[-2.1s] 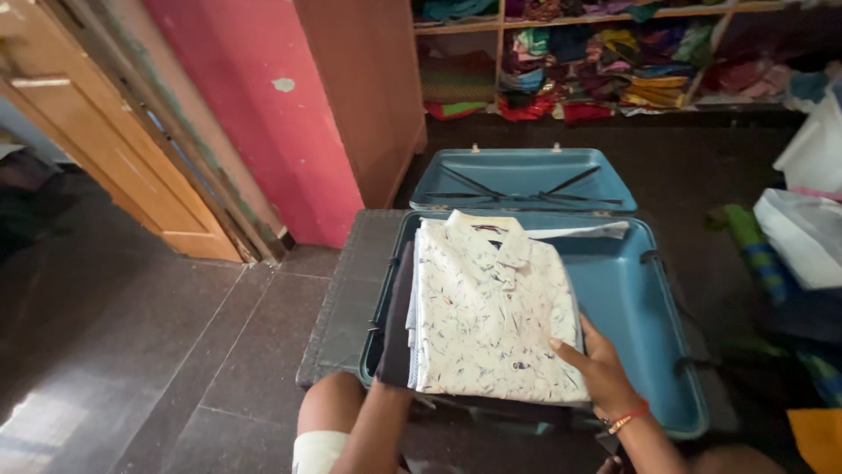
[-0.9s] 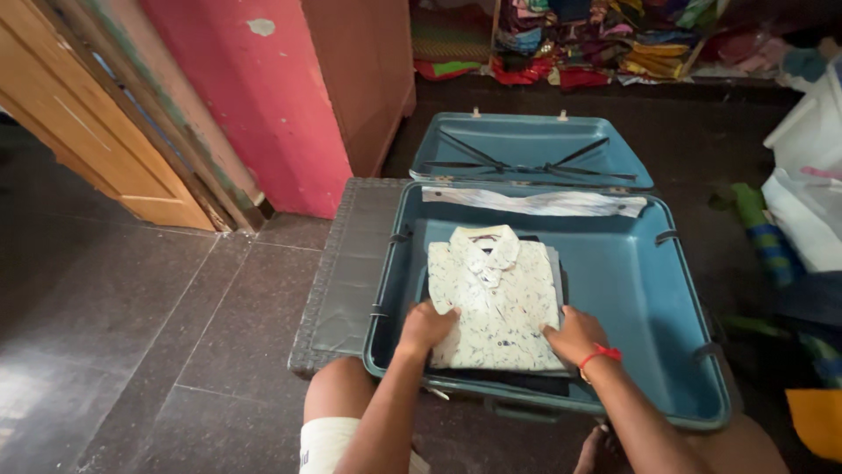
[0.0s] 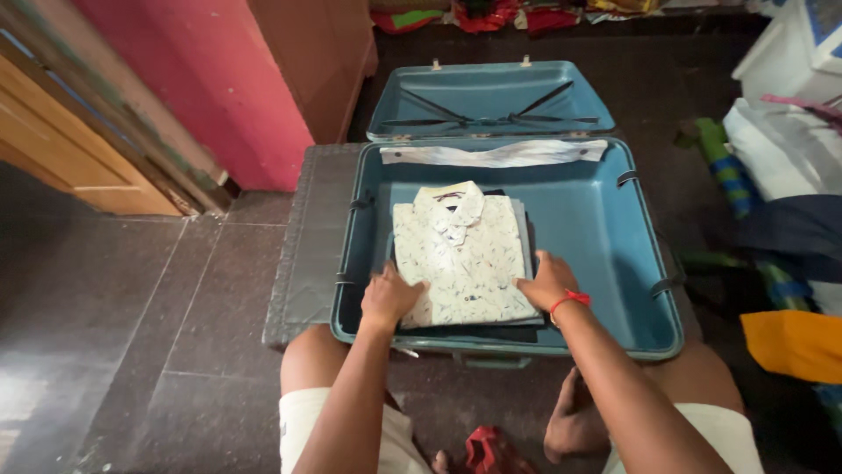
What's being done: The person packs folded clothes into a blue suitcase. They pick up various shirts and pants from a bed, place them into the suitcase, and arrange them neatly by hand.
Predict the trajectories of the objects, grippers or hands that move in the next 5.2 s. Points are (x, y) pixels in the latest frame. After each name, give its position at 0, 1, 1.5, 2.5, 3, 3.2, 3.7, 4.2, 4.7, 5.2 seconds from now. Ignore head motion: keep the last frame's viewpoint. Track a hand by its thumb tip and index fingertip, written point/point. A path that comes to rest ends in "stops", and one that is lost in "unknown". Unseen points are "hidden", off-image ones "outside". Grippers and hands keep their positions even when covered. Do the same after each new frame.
folded clothes stack topped by a cream printed shirt: (460, 262) (463, 259) (464, 262) (461, 261) (462, 256) (463, 251) (460, 244) (470, 245) (467, 241) (462, 231)
left hand: (426, 285)/(386, 262) (419, 307)/(384, 277) (416, 280)/(388, 275) (419, 274)/(410, 256) (420, 298)/(398, 300) (418, 284)/(403, 285) (392, 295)/(395, 324) (419, 319)/(417, 312) (432, 286)/(438, 288) (404, 250)/(425, 242)
right hand: (513, 280)/(535, 252) (511, 281)/(521, 272) (502, 246)/(497, 248) (498, 231)/(507, 211) (465, 331)/(434, 270) (467, 321)/(438, 265) (469, 290)/(453, 258) (486, 286)/(470, 265) (480, 311)/(454, 256) (487, 276)/(464, 244)

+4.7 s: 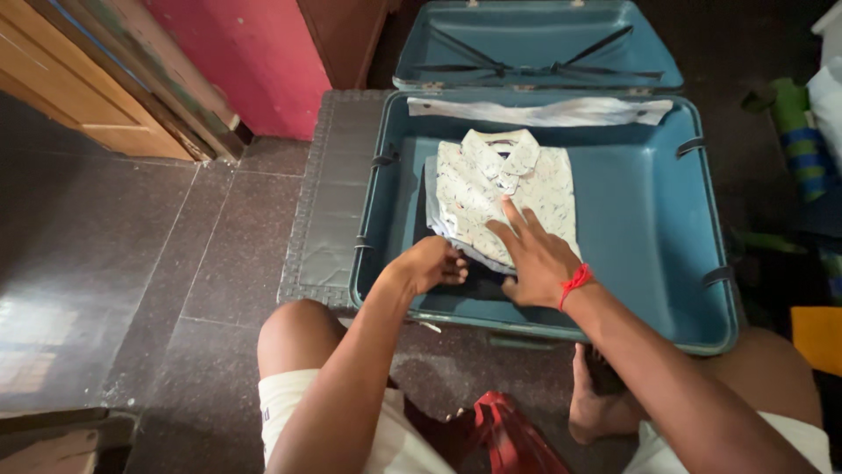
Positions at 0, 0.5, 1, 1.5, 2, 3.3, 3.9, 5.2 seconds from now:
folded clothes stack topped by a cream printed shirt: (503, 204) (499, 192) (497, 194) (499, 190) (490, 201) (482, 210) (481, 203) (485, 227)
left hand: (456, 251)/(463, 254) (429, 209)/(453, 202) (425, 221)/(451, 216) (428, 222)/(456, 214) (405, 190)/(434, 201) (502, 310)/(538, 235) (503, 266)/(527, 237) (444, 229)/(392, 209)
right hand: (512, 286)/(488, 221) (524, 248)/(501, 209) (525, 244)/(511, 206) (487, 269)/(500, 196) (510, 248)/(483, 208) (553, 188)/(548, 186) (557, 227)/(549, 231) (509, 219)/(532, 219)

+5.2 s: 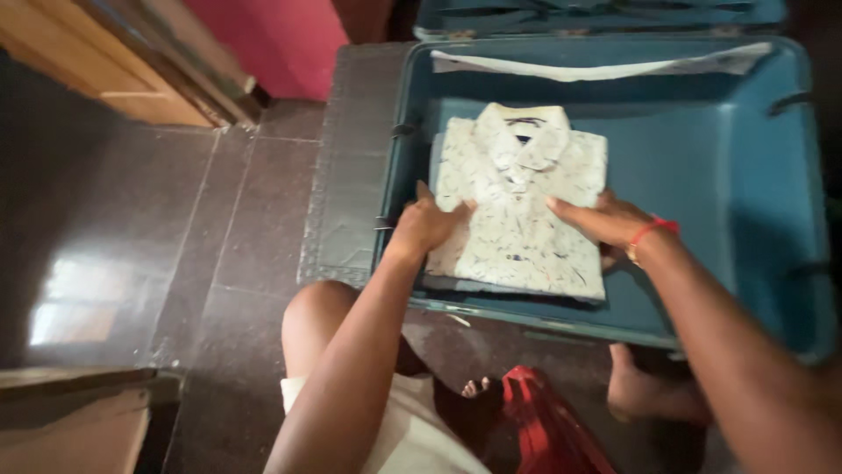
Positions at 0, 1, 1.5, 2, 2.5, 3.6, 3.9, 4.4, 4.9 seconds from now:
folded clothes stack topped by a cream printed shirt: (518, 208) (498, 190) (505, 176) (487, 172) (513, 168) stops
left hand: (470, 206)/(412, 183) (403, 240)/(411, 211) (361, 216)/(345, 213) (400, 228)/(367, 179) (417, 230)/(377, 175) outside outside outside outside
right hand: (547, 199)/(573, 197) (543, 187)/(558, 160) (558, 182)/(573, 172) (537, 177)/(556, 145) (637, 252)/(662, 202) unknown

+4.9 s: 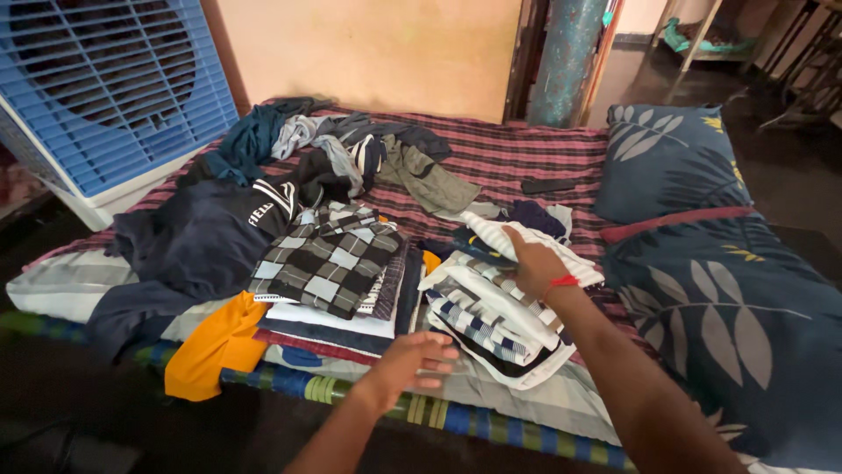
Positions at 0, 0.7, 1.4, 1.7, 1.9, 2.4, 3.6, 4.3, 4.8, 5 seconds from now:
folded clothes stack topped by a white striped shirt: (529, 252) (310, 371) outside outside outside outside outside outside outside outside
left hand: (436, 337)/(450, 341) (216, 363)/(291, 320) outside outside outside outside outside outside outside outside
right hand: (510, 275)/(505, 227) (370, 444)/(348, 389) outside outside outside outside outside outside outside outside

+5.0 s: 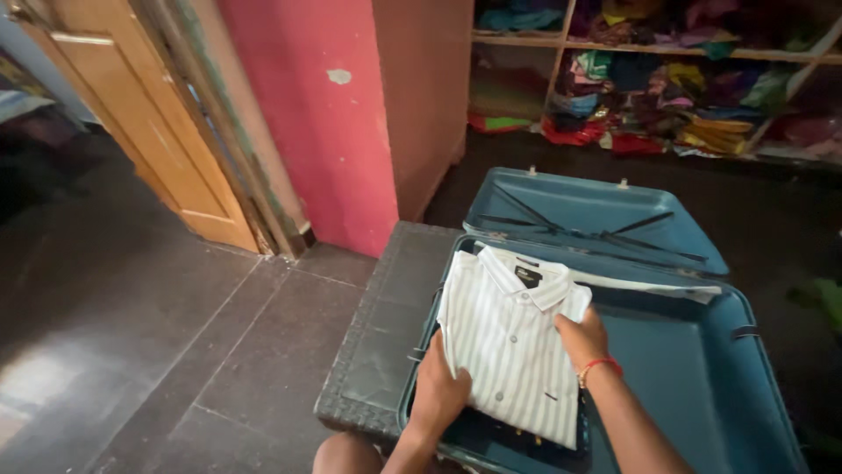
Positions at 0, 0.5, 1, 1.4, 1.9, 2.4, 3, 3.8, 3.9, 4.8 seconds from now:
folded clothes stack topped by a white striped shirt: (513, 345) (523, 351) (515, 350) (518, 354) (516, 367) (515, 367) (511, 365) (535, 370) stops
left hand: (458, 369)/(440, 325) (469, 375)/(447, 332) (515, 344)/(499, 302) (519, 346)/(499, 311) (511, 352)/(494, 316) (533, 468)/(548, 386) (534, 463)/(543, 377) outside/(617, 415) outside/(709, 468) unknown
right hand: (559, 319)/(561, 307) (571, 326)/(593, 300) (570, 313)/(579, 301) (493, 300)/(511, 280) (492, 306)/(512, 297) (495, 295)/(509, 290) (495, 290)/(508, 287) (714, 471)/(761, 421) outside unknown

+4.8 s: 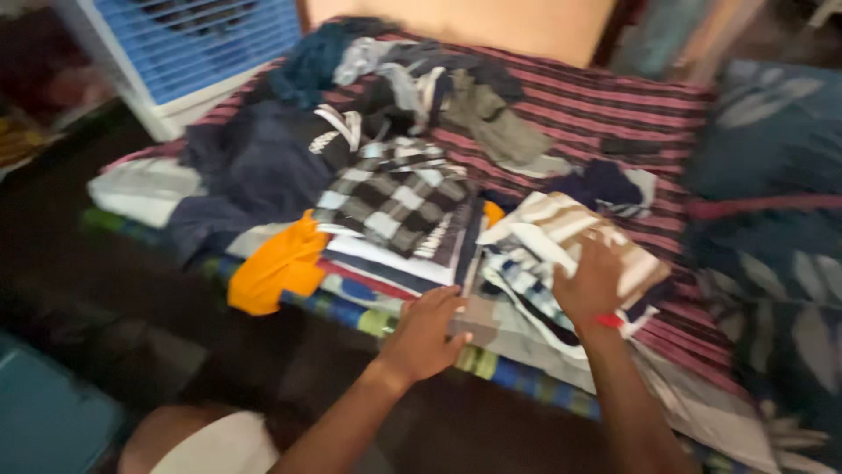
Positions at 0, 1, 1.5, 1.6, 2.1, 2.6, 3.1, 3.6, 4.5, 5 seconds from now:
folded clothes stack topped by a brown striped polo: (579, 248) (579, 248) (584, 257) (587, 250) (532, 231) (160, 374) outside outside (33, 464) (14, 468)
left hand: (467, 337)/(464, 300) (478, 356)/(477, 328) (503, 319)/(506, 311) (505, 313)/(511, 312) (533, 296)/(560, 295) (118, 344)/(148, 317) outside outside outside outside
right hand: (554, 265)/(583, 233) (559, 283)/(570, 247) (586, 286)/(584, 251) (600, 271)/(595, 240) (559, 216)/(545, 183) (223, 407)/(156, 368) (39, 461)/(37, 459) (36, 398)/(65, 405) (82, 435)/(77, 391) (40, 428)/(25, 412)

